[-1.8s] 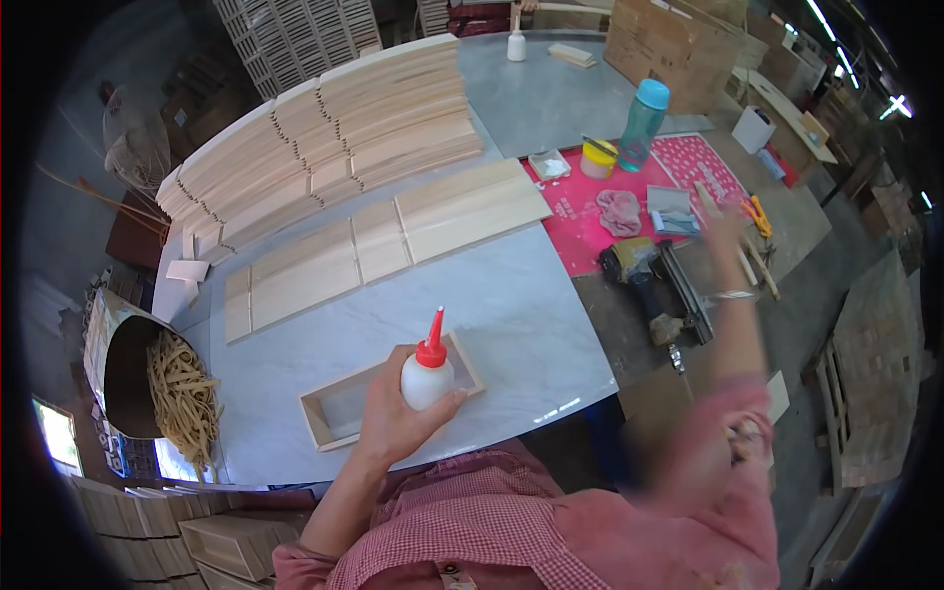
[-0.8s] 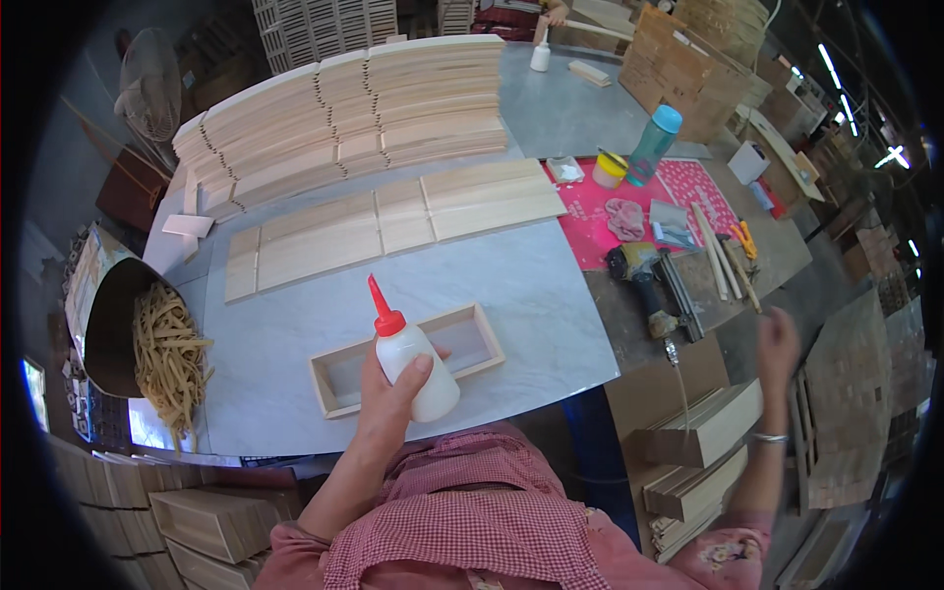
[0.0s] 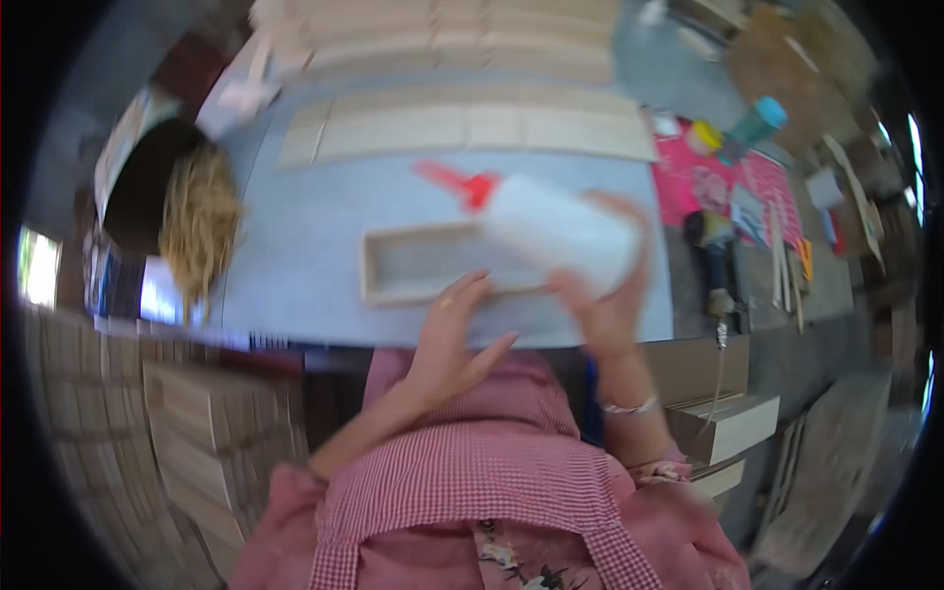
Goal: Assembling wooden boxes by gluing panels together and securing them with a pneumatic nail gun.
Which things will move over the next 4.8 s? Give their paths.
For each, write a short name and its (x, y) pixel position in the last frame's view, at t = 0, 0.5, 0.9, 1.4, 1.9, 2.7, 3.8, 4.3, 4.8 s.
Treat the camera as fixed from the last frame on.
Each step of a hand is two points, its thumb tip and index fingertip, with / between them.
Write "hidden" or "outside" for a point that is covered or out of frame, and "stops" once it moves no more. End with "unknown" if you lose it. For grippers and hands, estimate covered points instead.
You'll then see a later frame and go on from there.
white glue bottle with red nozzle: (553, 232) (556, 217) (488, 217) (457, 233) (453, 223) (447, 195) (594, 203) (644, 219) (659, 267)
left hand: (501, 332)/(493, 280) (502, 304)/(511, 272) (501, 327)/(500, 294) (506, 332)/(498, 297) (507, 331)/(500, 301) (506, 333)/(498, 303) (499, 334)/(491, 307) (495, 332)/(487, 308) unknown
right hand: (547, 276)/(602, 198) (557, 226)/(564, 158) (478, 229)/(482, 170) (453, 228)/(460, 188) (450, 221)/(457, 181) (446, 187)/(457, 154) (601, 197)/(617, 175) (656, 211)/(671, 197) (673, 259)/(686, 236)

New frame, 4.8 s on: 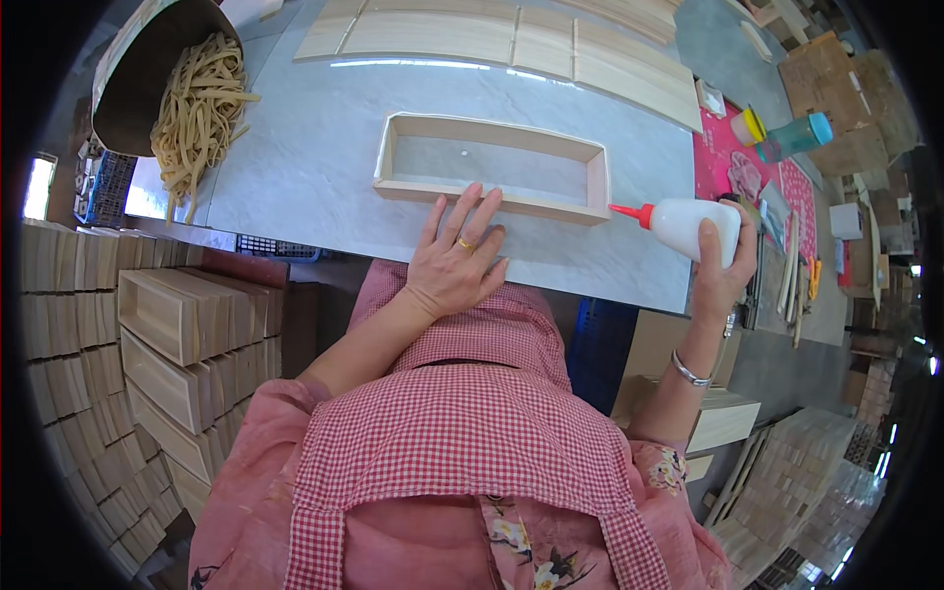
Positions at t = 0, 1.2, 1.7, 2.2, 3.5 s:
white glue bottle with red nozzle: (690, 229) (572, 190) (673, 231) (685, 205) (719, 140)
right hand: (708, 223)/(725, 204) (585, 181)/(606, 159) (691, 223)/(705, 209) (705, 197)/(717, 189) (747, 177)/(751, 166)

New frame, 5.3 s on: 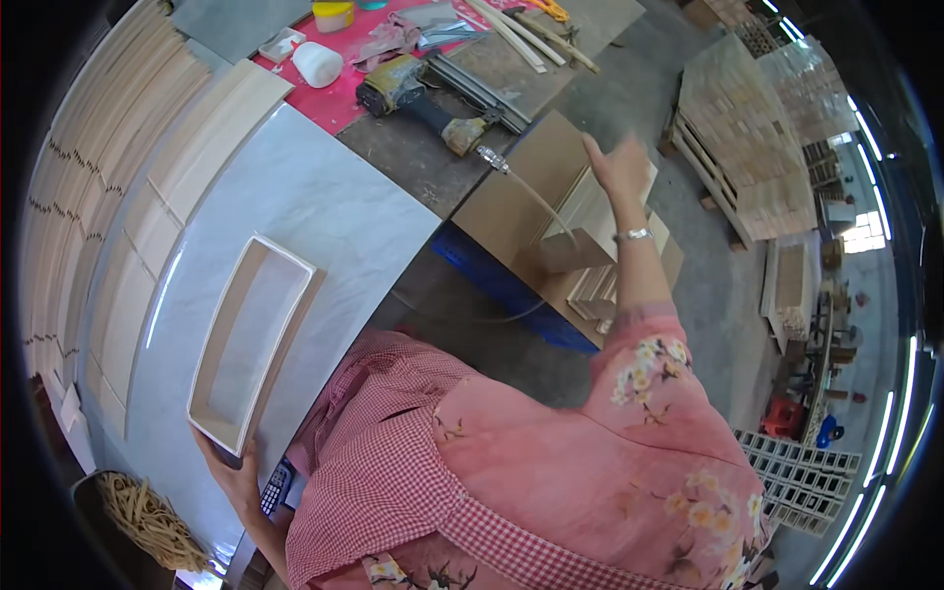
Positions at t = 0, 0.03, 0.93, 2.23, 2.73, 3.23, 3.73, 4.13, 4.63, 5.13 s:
rectangular wooden box frame: (254, 345) (255, 343) (245, 356) (272, 382) (282, 352) (282, 356) (274, 360) (269, 346) (272, 351) (276, 351)
flat rectangular wooden panel: (617, 199) (613, 201) (226, 256) (236, 363) (246, 341) (246, 335) (245, 335) (246, 332) (251, 336) (247, 340)
yellow pneumatic nail gun: (428, 103) (428, 103) (428, 103) (428, 103) (428, 103) (428, 103) (428, 103) (428, 103) (428, 103) (439, 88)
left hand: (250, 446)/(192, 417) (250, 445)/(192, 415) (258, 449)/(226, 440) (252, 442)/(243, 441) (250, 445)/(240, 446) (248, 445)/(239, 445) (243, 452)/(228, 451) (304, 318)/(261, 300) (308, 306)/(269, 293) (305, 298)/(266, 285)
right hand: (586, 140)/(619, 147) (595, 154)/(629, 162) (356, 251)/(275, 184) (292, 306)/(220, 310) (345, 237)/(335, 230) (339, 250)/(338, 250) (341, 251)/(335, 250) (286, 230)/(284, 218) (282, 231)/(281, 225) (476, 129)/(485, 96)

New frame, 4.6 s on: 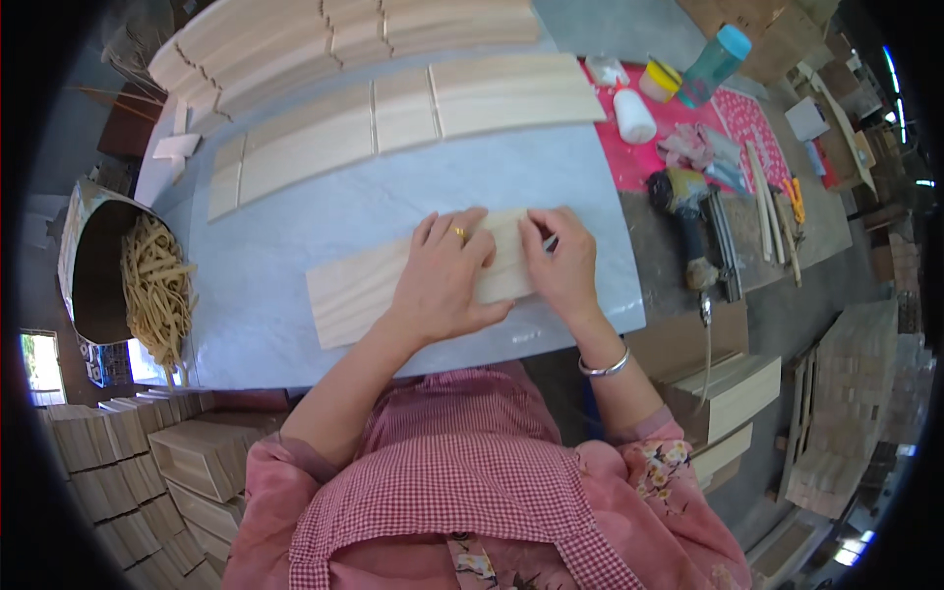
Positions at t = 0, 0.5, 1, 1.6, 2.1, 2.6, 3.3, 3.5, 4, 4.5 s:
rectangular wooden box frame: (428, 302) (430, 305) (441, 299) (452, 291) (455, 292) (433, 313) (479, 298) (482, 300) (475, 295) (423, 295)
flat rectangular wooden panel: (428, 279) (422, 279) (424, 277) (429, 272) (429, 273) (411, 279) (449, 272) (452, 272) (445, 270) (432, 269)
yellow pneumatic nail gun: (692, 218) (693, 212) (701, 197) (644, 307) (634, 305) (646, 296) (614, 299) (606, 300) (567, 312) (491, 338)
left hand: (500, 301)/(480, 264) (506, 294)/(484, 257) (522, 281)/(501, 257) (526, 279)/(508, 251) (526, 278)/(509, 248) (362, 328)/(344, 280) (420, 314)/(397, 281) (421, 314)/(397, 280) (405, 326)/(379, 294) (409, 328)/(380, 295)
right hand: (526, 227)/(527, 221) (698, 267)/(721, 247) (693, 220)/(705, 223) (628, 339)/(643, 347) (614, 337)/(631, 348) (625, 334)/(642, 343) unknown

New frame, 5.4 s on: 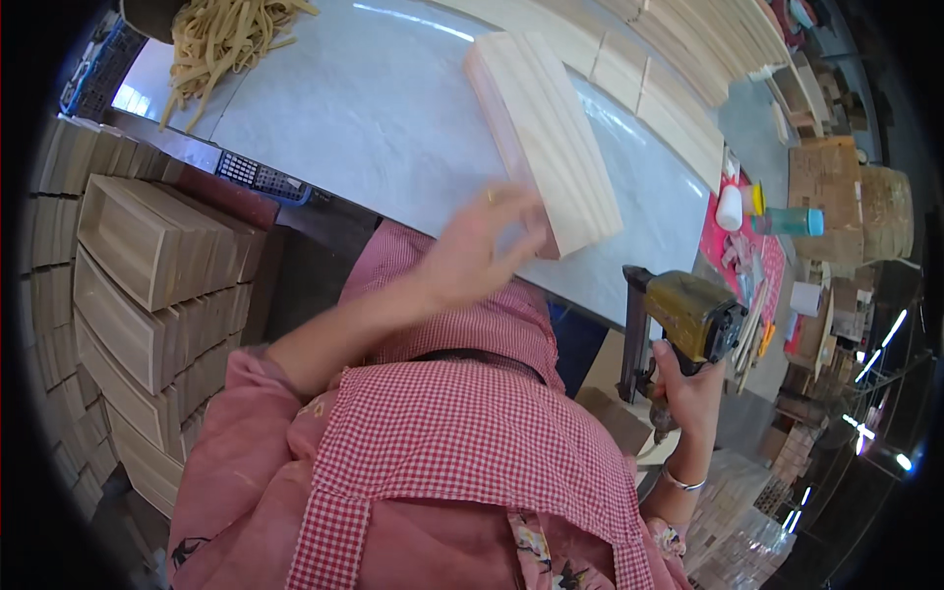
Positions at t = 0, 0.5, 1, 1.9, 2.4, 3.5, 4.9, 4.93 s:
rectangular wooden box frame: (513, 152) (517, 171) (485, 163) (514, 183) (518, 187) (545, 187) (577, 226) (585, 228)
flat rectangular wooden panel: (550, 140) (551, 152) (521, 140) (550, 163) (552, 168) (552, 150) (591, 187) (598, 189)
yellow pneumatic nail gun: (681, 327) (640, 326) (623, 324) (677, 304) (674, 282) (699, 324) (703, 293) (701, 291)
left hand: (529, 239)/(533, 198) (503, 80)/(479, 61) (425, 54)/(427, 44) (514, 83)/(491, 68) (498, 80)/(463, 56) (597, 214)/(622, 156) (539, 199)/(558, 133) (547, 204)/(564, 138)
right hand: (659, 348)/(667, 342) (613, 352)/(628, 333) (591, 354)/(608, 329) (654, 328)/(664, 316) (660, 308)/(667, 313) (679, 338)/(685, 339) (687, 305)/(694, 308) (684, 304)/(691, 307)

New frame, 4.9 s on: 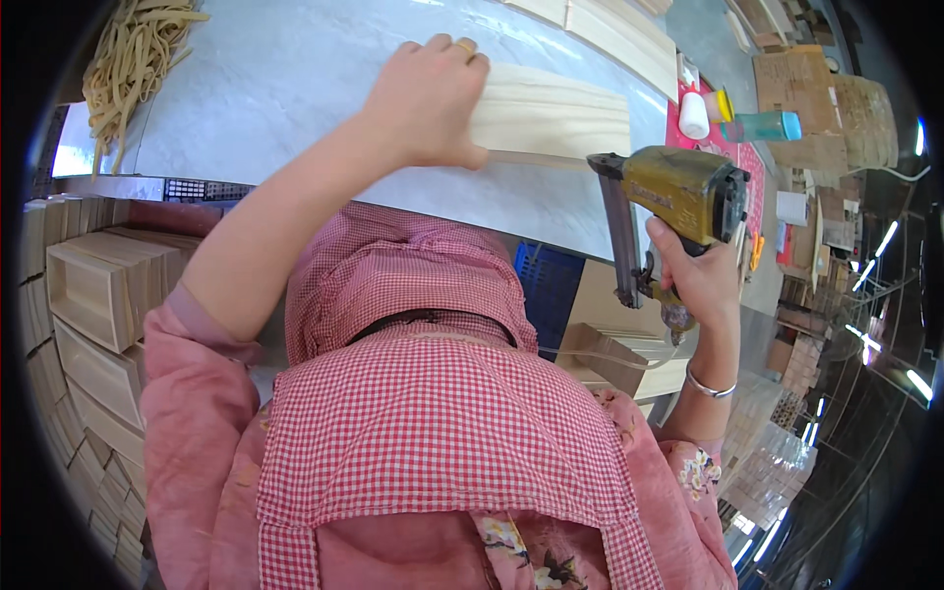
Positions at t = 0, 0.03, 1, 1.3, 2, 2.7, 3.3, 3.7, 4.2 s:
rectangular wooden box frame: (516, 155) (525, 156) (499, 152) (443, 119) (445, 118) (449, 120) (443, 84) (245, 107) (124, 165)
flat rectangular wooden panel: (524, 111) (532, 112) (528, 109) (524, 97) (526, 100) (496, 81) (450, 99) (248, 113) (130, 171)
yellow pneumatic nail gun: (671, 206) (669, 204) (648, 188) (574, 175) (568, 182) (553, 115) (717, 187) (691, 196) hidden
left hand: (466, 134)/(472, 61) (476, 137)/(480, 64) (444, 155)/(439, 41) (442, 159)/(440, 48) (446, 159)/(430, 51) (450, 161)/(431, 57) (320, 138)/(312, 112) (214, 211)/(220, 209) (143, 262)/(142, 250)
right hand: (655, 222)/(664, 225) (651, 221)/(661, 224) (620, 219)/(640, 206) (549, 219)/(570, 186) (539, 212)/(562, 206) (528, 151)/(564, 163) (699, 212)/(713, 197) (683, 210)/(700, 203) (673, 146)/(705, 140)

